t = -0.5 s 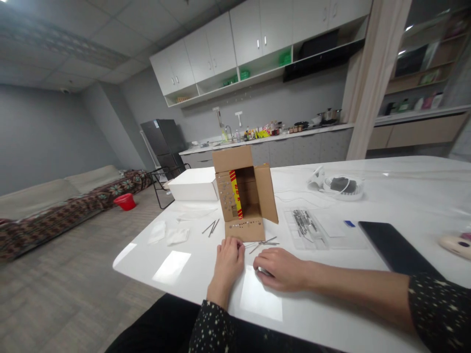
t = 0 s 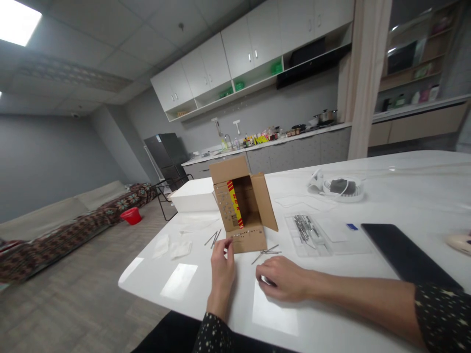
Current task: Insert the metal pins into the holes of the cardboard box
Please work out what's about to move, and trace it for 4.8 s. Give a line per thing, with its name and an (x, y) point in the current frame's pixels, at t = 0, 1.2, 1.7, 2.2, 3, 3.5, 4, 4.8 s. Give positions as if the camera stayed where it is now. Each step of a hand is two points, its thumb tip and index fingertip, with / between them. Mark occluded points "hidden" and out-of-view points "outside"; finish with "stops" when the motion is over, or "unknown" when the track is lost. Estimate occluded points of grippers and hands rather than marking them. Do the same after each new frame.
small dark screwdriver: (267, 281) hidden hidden hidden (271, 258) (274, 257) stops
thin metal pin: (257, 258) (257, 258) (257, 258) (257, 258) (257, 258) (257, 258) (256, 256) (247, 247)
left hand: (230, 244)/(233, 241) (232, 217)/(235, 213) (234, 211)/(237, 210) (228, 228)/(228, 225) (235, 233)/(234, 229) (241, 236)/(243, 234) (261, 256)/(258, 253) (249, 246)/(251, 247)
right hand: (264, 283)/(262, 285) (227, 267)/(210, 249) unknown

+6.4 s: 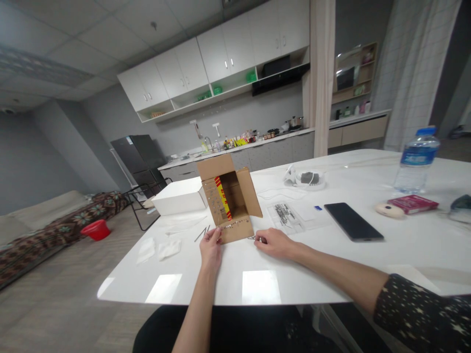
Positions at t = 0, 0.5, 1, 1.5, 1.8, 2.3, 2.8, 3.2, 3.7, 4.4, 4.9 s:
thin metal pin: (223, 227) (222, 227) (224, 227) (231, 225) (237, 216) (235, 219) (233, 222) (233, 223) (235, 224) (235, 223) hidden
left hand: (220, 228)/(218, 230) (222, 229)/(215, 224) (225, 229)/(221, 225) (234, 226)/(232, 225) (239, 217)/(239, 215) (238, 221)/(237, 219) (235, 222)/(235, 220) (236, 223)/(236, 221) (239, 224)/(240, 222) (238, 225)/(237, 218) (236, 224)/(235, 215)

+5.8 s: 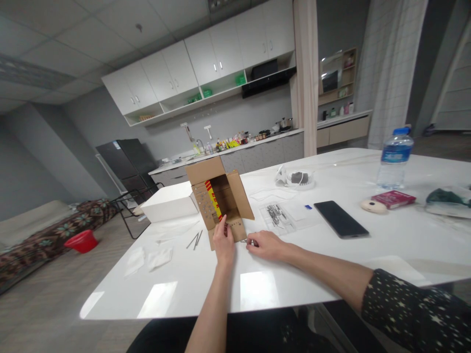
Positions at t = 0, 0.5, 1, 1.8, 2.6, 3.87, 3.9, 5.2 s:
left hand: (227, 226)/(226, 215) (229, 228)/(230, 216) (229, 227)/(229, 217) (230, 229)/(233, 219) (235, 231)/(238, 222) (240, 234)/(243, 228) stops

